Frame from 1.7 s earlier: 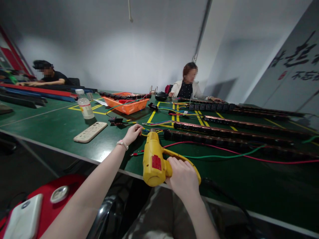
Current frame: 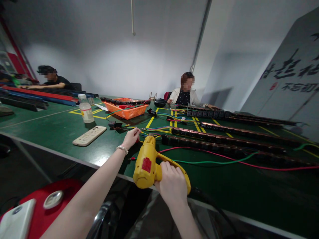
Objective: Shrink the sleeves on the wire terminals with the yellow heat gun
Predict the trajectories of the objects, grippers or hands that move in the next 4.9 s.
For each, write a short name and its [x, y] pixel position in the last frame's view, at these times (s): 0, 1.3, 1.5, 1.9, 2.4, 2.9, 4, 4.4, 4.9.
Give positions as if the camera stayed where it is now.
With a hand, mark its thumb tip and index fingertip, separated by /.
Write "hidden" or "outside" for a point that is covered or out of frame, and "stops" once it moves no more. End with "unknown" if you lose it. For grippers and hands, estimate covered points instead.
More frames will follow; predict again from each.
yellow heat gun: [149, 165] [151, 165] [154, 165] [153, 166] [144, 164] [139, 163] [157, 166] [155, 166] [140, 165]
right hand: [160, 177]/[160, 171] [149, 186]/[162, 166] [151, 185]/[165, 164] [165, 177]/[171, 168] [160, 169]/[163, 172] [151, 172]/[156, 167] [171, 178]/[178, 170] [175, 168]/[176, 176] [158, 169]/[162, 173]

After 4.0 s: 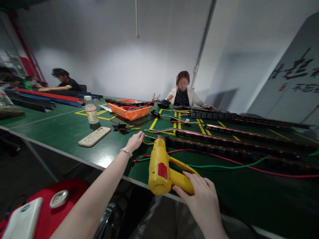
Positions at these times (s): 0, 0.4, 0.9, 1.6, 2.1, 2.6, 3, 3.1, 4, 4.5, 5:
yellow heat gun: [162, 169] [160, 169] [145, 168] [154, 168] [162, 167] [160, 167] [142, 168] [140, 167] [161, 165] [162, 166] [155, 167]
right hand: [177, 183]/[183, 174] [181, 172]/[181, 180] [163, 173]/[166, 176] [166, 183]/[175, 176] [173, 183]/[184, 178] [171, 185]/[182, 180] [153, 183]/[164, 177] [149, 183]/[161, 176] [172, 181]/[182, 176] [174, 182]/[184, 177] [166, 180]/[177, 176]

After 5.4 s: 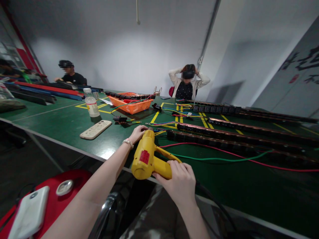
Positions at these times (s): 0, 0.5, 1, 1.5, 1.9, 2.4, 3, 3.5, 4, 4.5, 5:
yellow heat gun: [146, 157] [145, 156] [147, 157] [160, 159] [155, 157] [144, 155] [155, 157] [159, 157] [152, 154] [145, 156] [161, 157]
right hand: [155, 171]/[167, 165] [154, 172]/[167, 166] [156, 172]/[168, 166] [169, 175]/[181, 167] [164, 172]/[175, 165] [151, 171]/[164, 164] [163, 173]/[175, 165] [168, 172]/[179, 165] [140, 176]/[160, 148] [132, 180]/[154, 148] [154, 176]/[166, 149]

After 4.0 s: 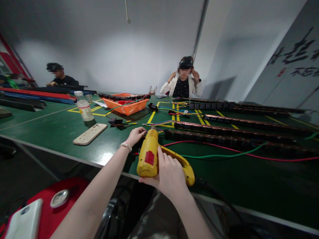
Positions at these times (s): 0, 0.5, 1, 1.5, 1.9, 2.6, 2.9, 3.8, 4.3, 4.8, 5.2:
yellow heat gun: [151, 157] [143, 159] [160, 159] [160, 159] [145, 159] [153, 159] [161, 159] [145, 158] [151, 158] [162, 159] [149, 159]
left hand: [147, 132]/[147, 133] [146, 132]/[145, 132] [144, 130]/[145, 131] [144, 129]/[144, 130] [144, 130]/[144, 131] [143, 128]/[144, 129] stops
right hand: [139, 180]/[158, 149] [131, 185]/[152, 150] [154, 180]/[165, 150] [152, 183]/[167, 151] [135, 182]/[153, 150] [147, 179]/[160, 149] [155, 181]/[167, 149] [134, 181]/[154, 149] [143, 180]/[158, 149] [157, 177]/[168, 151] [139, 185]/[156, 150]

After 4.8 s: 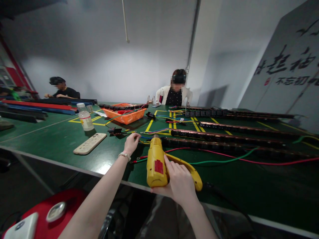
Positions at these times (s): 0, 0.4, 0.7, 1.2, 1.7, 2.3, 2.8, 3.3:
yellow heat gun: [159, 165] [146, 166] [141, 166] [142, 166] [158, 165] [145, 165] [142, 166] [156, 165]
right hand: [154, 183]/[164, 158] [136, 192]/[153, 157] [129, 193]/[148, 158] [132, 192]/[148, 157] [152, 187]/[163, 157] [133, 189]/[152, 158] [130, 192]/[149, 158] [147, 190]/[162, 157]

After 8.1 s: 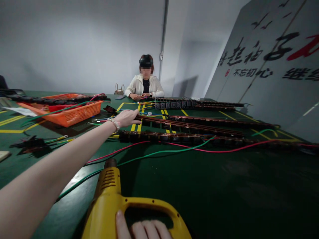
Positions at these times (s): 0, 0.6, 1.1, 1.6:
long black socket strip with copper rails and wires: [184, 125] [193, 144] [216, 193] [237, 184]

